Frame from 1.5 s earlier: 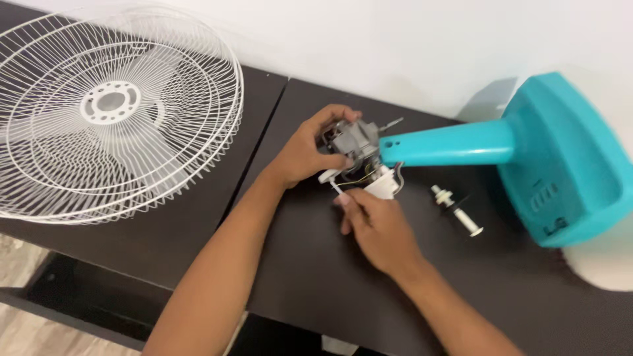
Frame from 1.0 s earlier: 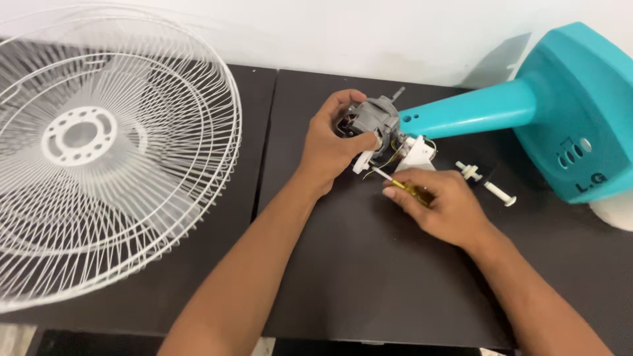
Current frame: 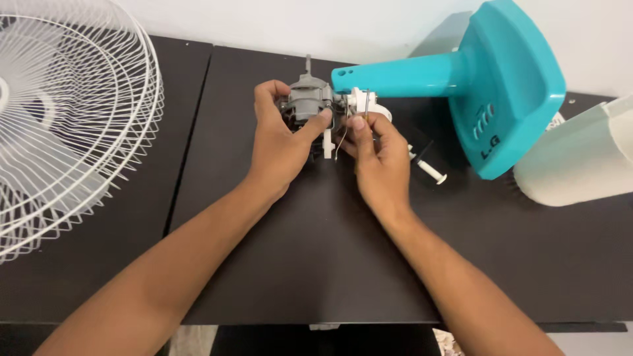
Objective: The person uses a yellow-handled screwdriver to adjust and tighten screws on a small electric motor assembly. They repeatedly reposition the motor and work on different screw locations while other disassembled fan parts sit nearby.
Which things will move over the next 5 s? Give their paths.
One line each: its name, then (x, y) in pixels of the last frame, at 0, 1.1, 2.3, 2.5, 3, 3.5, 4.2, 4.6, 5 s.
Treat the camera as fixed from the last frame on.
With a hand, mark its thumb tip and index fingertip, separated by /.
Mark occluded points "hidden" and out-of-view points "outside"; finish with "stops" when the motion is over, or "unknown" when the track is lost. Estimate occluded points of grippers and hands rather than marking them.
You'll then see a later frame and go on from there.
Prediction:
gray fan motor assembly with white bracket: (315, 107) (325, 128) (317, 121) (315, 119) (314, 120) (318, 120) stops
yellow-handled screwdriver: hidden hidden (413, 89) (400, 99) (376, 110) (374, 110) (358, 109) (359, 115) (364, 110)
left hand: (324, 114)/(288, 92) (303, 151)/(296, 106) (312, 153)/(312, 142) (325, 176)/(315, 138) (334, 172)/(310, 142) (334, 174)/(312, 144) (339, 175)/(318, 142) stops
right hand: (359, 119)/(345, 122) (355, 127)/(346, 126) (415, 70)/(457, 42) (396, 97)/(434, 68) (370, 117)/(404, 87) (366, 114)/(401, 84) (348, 109)/(374, 75) (346, 113)/(378, 77) (353, 110)/(382, 71)

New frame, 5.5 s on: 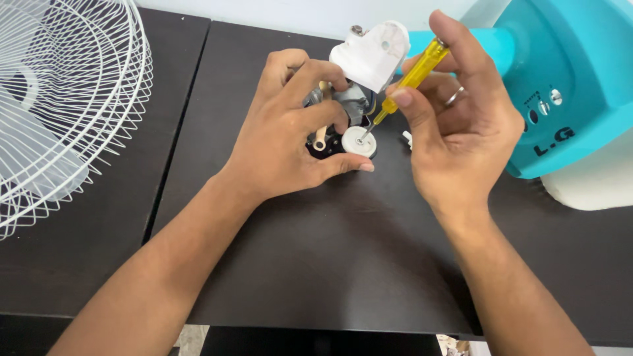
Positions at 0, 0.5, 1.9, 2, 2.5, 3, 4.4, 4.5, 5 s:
right hand: (393, 84)/(441, 28) (397, 82)/(436, 37) (399, 81)/(451, 38) (403, 79)/(453, 37) (392, 89)/(439, 46) (400, 80)/(440, 38) (399, 79)/(422, 44) (389, 72)/(415, 40) (400, 66)/(414, 41)

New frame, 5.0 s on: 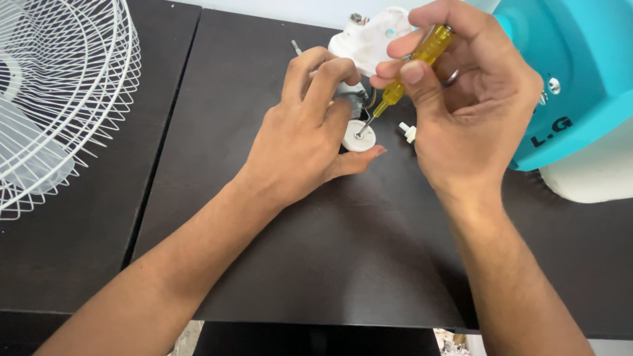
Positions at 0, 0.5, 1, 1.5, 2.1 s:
right hand: (401, 48)/(416, 20) (408, 50)/(424, 21) (409, 49)/(426, 21) (398, 62)/(430, 8) (401, 50)/(430, 11)

